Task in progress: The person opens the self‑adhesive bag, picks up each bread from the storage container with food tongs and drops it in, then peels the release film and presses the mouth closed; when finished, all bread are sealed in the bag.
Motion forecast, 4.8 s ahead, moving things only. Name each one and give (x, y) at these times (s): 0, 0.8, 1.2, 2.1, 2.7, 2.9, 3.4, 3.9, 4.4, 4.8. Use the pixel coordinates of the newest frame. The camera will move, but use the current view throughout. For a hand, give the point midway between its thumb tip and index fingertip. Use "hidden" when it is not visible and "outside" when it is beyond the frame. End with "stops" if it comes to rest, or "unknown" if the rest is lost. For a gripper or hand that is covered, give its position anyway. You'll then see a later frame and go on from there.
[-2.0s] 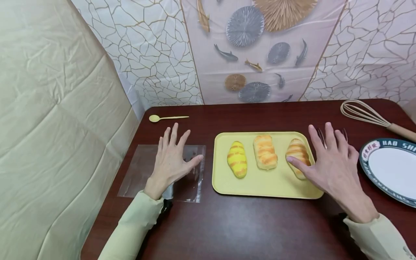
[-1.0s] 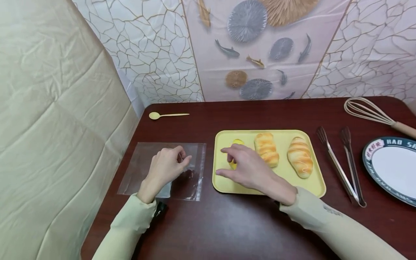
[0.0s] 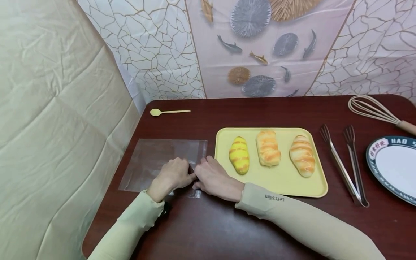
clear plastic bag: (164, 167) (164, 167) (168, 163) (164, 164) (163, 165) (168, 162) stops
left hand: (195, 175) (190, 169) (187, 166) (184, 166) (187, 169) (188, 168) stops
right hand: (201, 183) (202, 182) (198, 176) (204, 182) (203, 182) (203, 180) (218, 170) (280, 170) (345, 172) (356, 179)

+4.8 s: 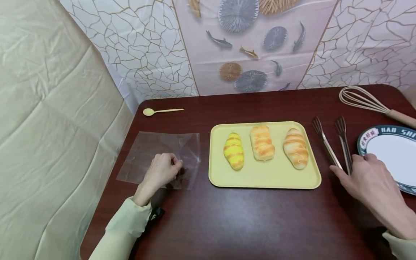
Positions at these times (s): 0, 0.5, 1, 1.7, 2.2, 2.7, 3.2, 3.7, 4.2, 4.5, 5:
metal food tongs: (339, 154) (339, 153) (338, 153) (340, 144) (319, 150) (284, 167) (264, 176) (262, 177) (262, 174) stops
right hand: (348, 170) (345, 169) (347, 168) (348, 158) (330, 163) (297, 185) (279, 194) (275, 188) (278, 189) stops

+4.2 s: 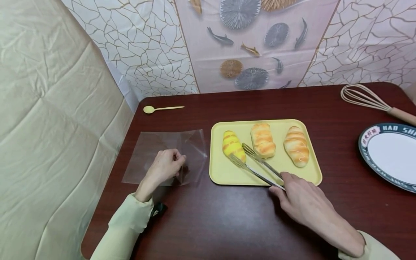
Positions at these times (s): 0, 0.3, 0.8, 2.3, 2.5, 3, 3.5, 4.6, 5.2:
metal food tongs: (263, 172) (264, 170) (263, 169) (224, 167) (221, 165) (210, 161) (197, 159) (187, 158) (189, 158)
yellow striped croissant: (234, 147) (235, 146) (234, 146) (190, 153) (188, 154) (176, 151) (165, 151) (153, 152) (153, 148)
right hand: (279, 187) (279, 185) (281, 186) (243, 178) (240, 176) (231, 170) (218, 168) (203, 166) (205, 166)

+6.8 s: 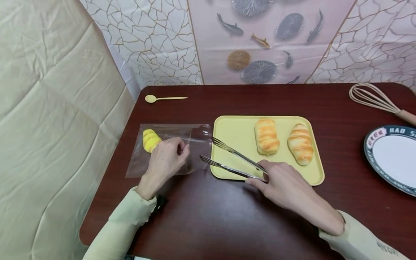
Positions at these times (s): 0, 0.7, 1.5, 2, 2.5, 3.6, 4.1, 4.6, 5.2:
metal food tongs: (239, 163) (291, 177) (306, 174) (299, 172) (295, 167) (296, 167) (297, 167) (293, 165) (259, 168)
rectangular striped bread: (266, 136) (266, 136) (266, 136) (266, 136) (267, 135) (266, 134) (266, 135) (260, 134) (220, 144)
right hand: (256, 179) (304, 200) (317, 195) (311, 183) (306, 180) (308, 180) (309, 179) (306, 177) (277, 180)

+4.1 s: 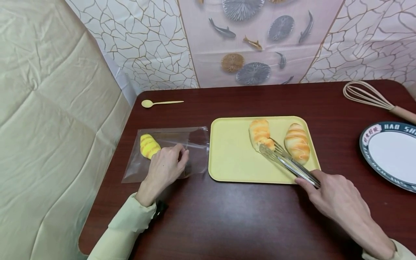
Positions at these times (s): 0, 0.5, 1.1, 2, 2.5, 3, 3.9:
metal food tongs: (292, 166) (288, 164) (255, 169) (225, 159) (213, 155) (207, 153) (204, 148)
rectangular striped bread: (261, 136) (256, 135) (216, 146) (186, 146) (176, 145) (168, 145) (171, 143)
right hand: (305, 178) (302, 176) (273, 181) (242, 168) (232, 164) (224, 162) (225, 155)

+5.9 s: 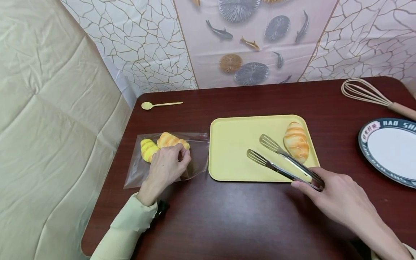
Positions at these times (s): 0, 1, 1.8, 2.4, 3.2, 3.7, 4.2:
metal food tongs: (289, 165) (336, 180) (332, 172) (330, 170) (331, 169) (326, 165) (299, 158)
orange striped oval bread: (296, 142) (296, 142) (297, 141) (296, 140) (297, 139) (290, 136) (257, 135)
right hand: (302, 182) (347, 193) (344, 185) (345, 184) (345, 184) (341, 181) (313, 173)

